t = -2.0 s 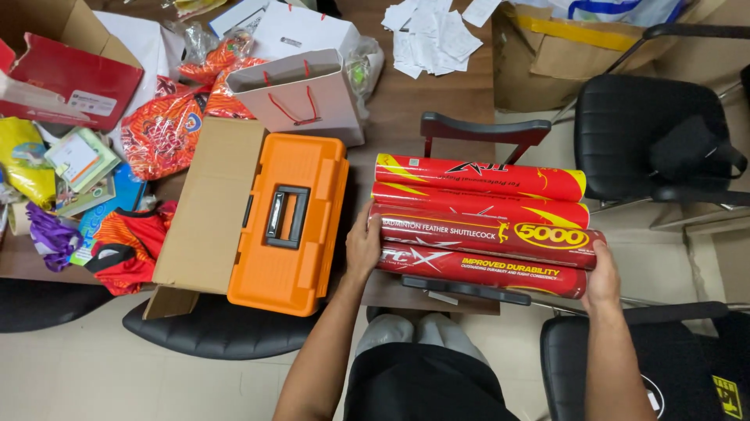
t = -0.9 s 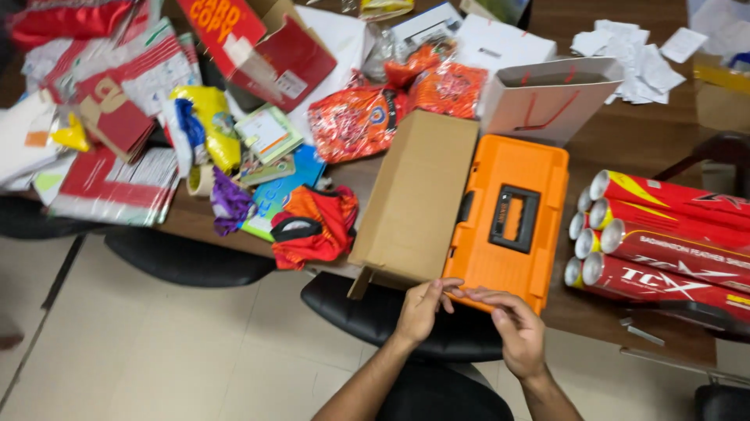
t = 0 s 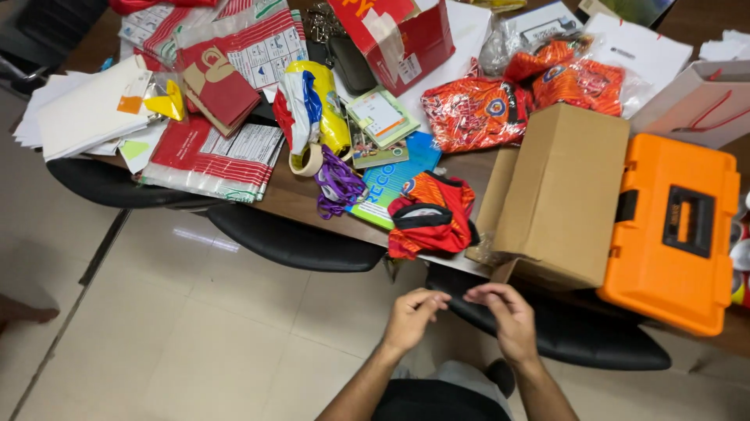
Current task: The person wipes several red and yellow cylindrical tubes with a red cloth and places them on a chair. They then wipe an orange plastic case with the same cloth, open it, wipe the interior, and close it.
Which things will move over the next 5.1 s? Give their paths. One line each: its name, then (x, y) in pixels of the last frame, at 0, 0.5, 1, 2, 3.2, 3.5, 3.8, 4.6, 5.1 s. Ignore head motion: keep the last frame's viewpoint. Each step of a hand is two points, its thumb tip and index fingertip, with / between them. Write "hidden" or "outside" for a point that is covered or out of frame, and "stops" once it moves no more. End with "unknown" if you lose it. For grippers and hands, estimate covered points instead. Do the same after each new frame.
orange plastic toolbox: (673, 229) (673, 229) (673, 229) (673, 229) (673, 229) (673, 229) (673, 229) (673, 229) (639, 251)
red and orange cloth: (431, 215) (424, 205) (414, 254) (408, 198) (411, 132) (411, 132) (411, 132) (469, 231) (618, 240)
brown cardboard box: (558, 194) (558, 194) (558, 194) (558, 194) (543, 149) (518, 28) (493, 43) (501, 60) (501, 60)
left hand: (441, 301)/(450, 302) (425, 240)/(423, 199) (429, 247)/(437, 234) (394, 195)/(404, 170) (512, 236)/(509, 195) (509, 92)/(492, 47) (461, 123)/(457, 109) (460, 232)/(475, 227) (591, 254)/(590, 217)
right hand: (495, 294)/(485, 289) (456, 302)/(449, 296) (448, 267)/(479, 249) (448, 236)/(455, 227) (547, 244)/(549, 230) (525, 181)/(552, 163) (478, 176)/(492, 161) (475, 254)/(481, 235) (667, 266)/(697, 252)

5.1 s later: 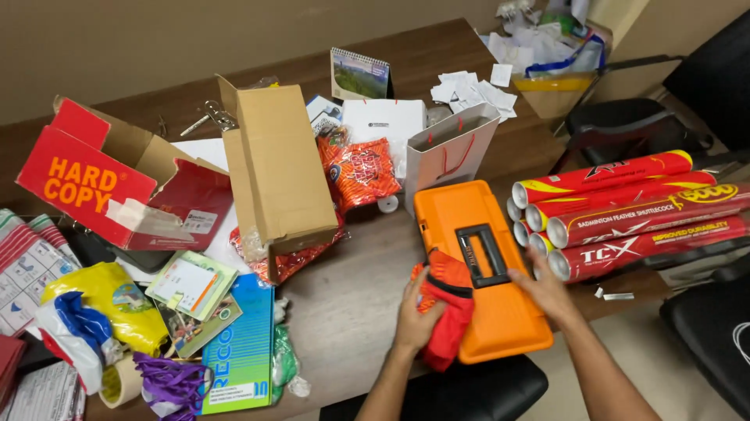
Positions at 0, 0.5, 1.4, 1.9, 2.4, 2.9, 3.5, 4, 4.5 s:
orange plastic toolbox: (483, 269) (472, 248) (437, 258) (422, 305) (428, 310) (422, 305) (423, 289) (441, 286) (452, 281)
red and orange cloth: (443, 306) (463, 290) (434, 324) (330, 298) (396, 296) (399, 286) (421, 297) (427, 238) (419, 261)
left hand: (446, 303)/(428, 268) (459, 288)/(432, 257) (447, 339)/(432, 307) (344, 309)/(328, 278) (448, 316)/(444, 275) (436, 276)/(414, 253) (438, 300)/(408, 269) (458, 226)/(428, 193) (422, 245)/(389, 226)
right hand: (507, 273)/(519, 247) (489, 262)/(502, 228) (457, 268)/(468, 231) (444, 295)/(432, 255) (460, 287)/(458, 268) (445, 277)/(446, 271) (452, 266)/(455, 272) (471, 271)/(475, 264) (461, 262)/(465, 241)

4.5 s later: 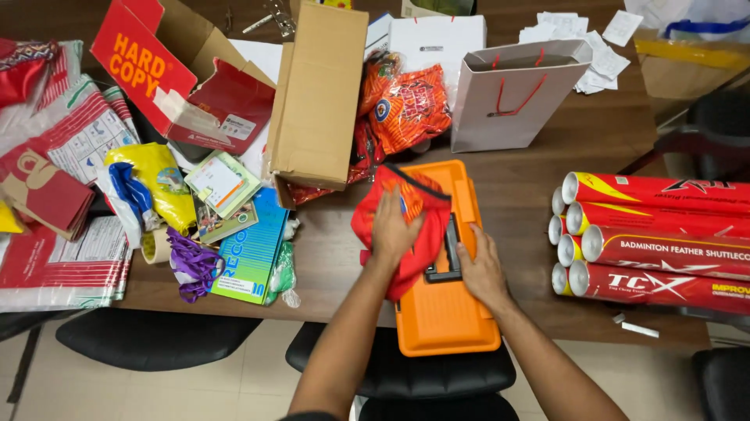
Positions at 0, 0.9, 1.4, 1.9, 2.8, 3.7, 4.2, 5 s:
orange plastic toolbox: (443, 260) (439, 262) (432, 266) (429, 245) (434, 243) (435, 250) (425, 241) (430, 242)
red and orange cloth: (401, 227) (406, 213) (414, 203) (406, 289) (415, 277) (418, 210) (425, 253) (415, 304)
left hand: (424, 213)/(394, 184) (444, 191)/(424, 161) (455, 200)/(446, 167) (433, 340)/(440, 288) (455, 283)/(419, 246) (468, 194)/(460, 170) (479, 263)/(471, 240) (458, 344)/(456, 293)
right hand: (461, 244)/(474, 223) (462, 247)/(471, 224) (467, 244)/(476, 225) (468, 240)/(471, 220) (464, 230)/(465, 209) (494, 221)/(474, 220) (503, 222)/(480, 215) (474, 219)/(472, 212)

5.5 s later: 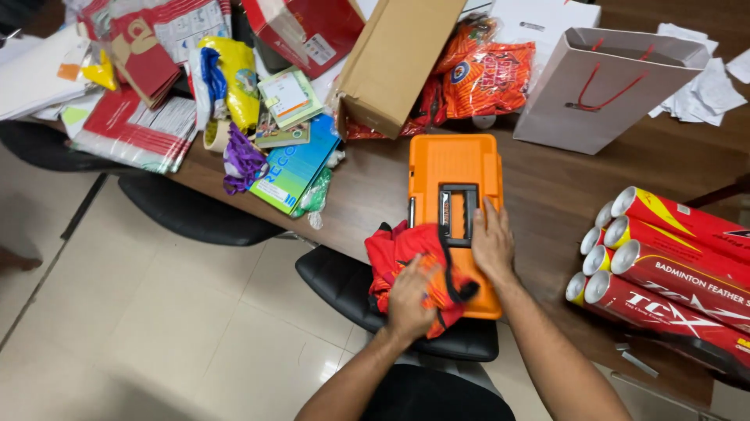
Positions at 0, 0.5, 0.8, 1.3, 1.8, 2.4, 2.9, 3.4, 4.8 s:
orange plastic toolbox: (455, 222) (454, 235) (446, 238) (440, 231) (439, 233) (450, 236) (455, 223) (455, 223) (439, 220)
red and orange cloth: (416, 276) (434, 185) (440, 171) (446, 170) (444, 182) (449, 193) (447, 190) (450, 249) (421, 179)
left hand: (433, 299)/(444, 268) (464, 191)/(462, 151) (492, 169)/(478, 146) (486, 189)/(497, 151) (489, 241)/(492, 227) (485, 259)/(494, 237) (492, 224)/(480, 221) (476, 313)/(495, 282) (460, 155)/(457, 137)
right hand: (480, 213)/(489, 198) (458, 229)/(493, 203) (454, 229)/(488, 204) (469, 228)/(497, 211) (491, 225)/(522, 211) (523, 241)/(536, 224) (586, 252)/(554, 228) (581, 245)/(550, 227) (454, 204)/(483, 178)

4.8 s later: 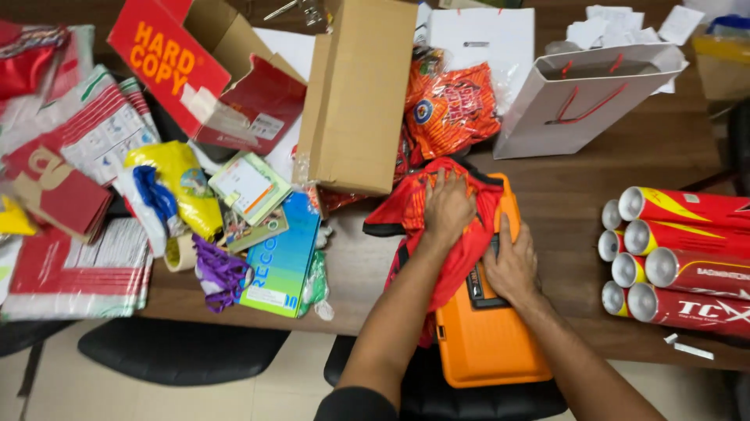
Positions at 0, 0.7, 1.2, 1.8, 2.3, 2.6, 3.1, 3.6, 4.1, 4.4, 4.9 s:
orange plastic toolbox: (486, 281) (468, 262) (485, 267) (498, 269) (504, 255) (507, 265) (492, 259) (487, 257) (508, 268) (515, 265) (515, 264)
red and orange cloth: (438, 229) (420, 245) (433, 306) (426, 324) (463, 286) (457, 272) (441, 244) (440, 289) (453, 240) (458, 245) (451, 325)
left hand: (474, 196)/(463, 177) (423, 234)/(428, 226) (436, 313)/(437, 310) (408, 333)/(406, 312) (497, 266)/(478, 243) (488, 250)/(467, 225) (470, 229)/(455, 201) (465, 285)/(464, 266) (484, 196)/(466, 187) (509, 246)/(468, 208) (490, 349)/(483, 303)
right hand: (483, 249)/(506, 215) (471, 241)/(500, 204) (478, 241)/(504, 203) (501, 239)/(527, 204) (518, 225)/(534, 194) (517, 219)/(521, 191) (485, 237)/(502, 196) (501, 228)/(516, 193) (509, 221)/(517, 193) (517, 214)/(524, 189) (507, 217)/(527, 182)

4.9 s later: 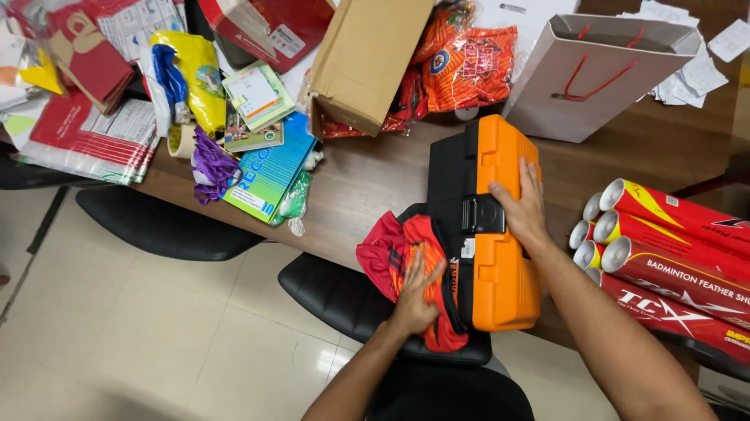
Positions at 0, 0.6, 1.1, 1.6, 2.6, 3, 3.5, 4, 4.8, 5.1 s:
orange plastic toolbox: (485, 225) (497, 232) (460, 230) (454, 217) (422, 206) (437, 202) (471, 202) (468, 199) (455, 213) (452, 217)
red and orange cloth: (412, 274) (429, 253) (440, 176) (395, 219) (370, 200) (380, 227) (280, 223) (316, 173) (331, 202) (334, 203)
left hand: (443, 304)/(449, 260) (469, 248)/(470, 205) (481, 145)/(474, 120) (424, 212)/(419, 172) (384, 169)/(380, 153) (398, 211)/(392, 200) (231, 178)/(243, 144) (283, 127)/(297, 115) (349, 201)/(360, 195) (381, 171)/(396, 167)
right hand: (494, 183)/(525, 154) (515, 189)/(536, 163) (498, 196)/(524, 175) (479, 180)/(508, 163) (437, 213)/(475, 208) (455, 204)/(493, 190) (493, 203)/(519, 174) (481, 165)/(495, 134) (405, 173)/(427, 162) (402, 179)/(422, 169)

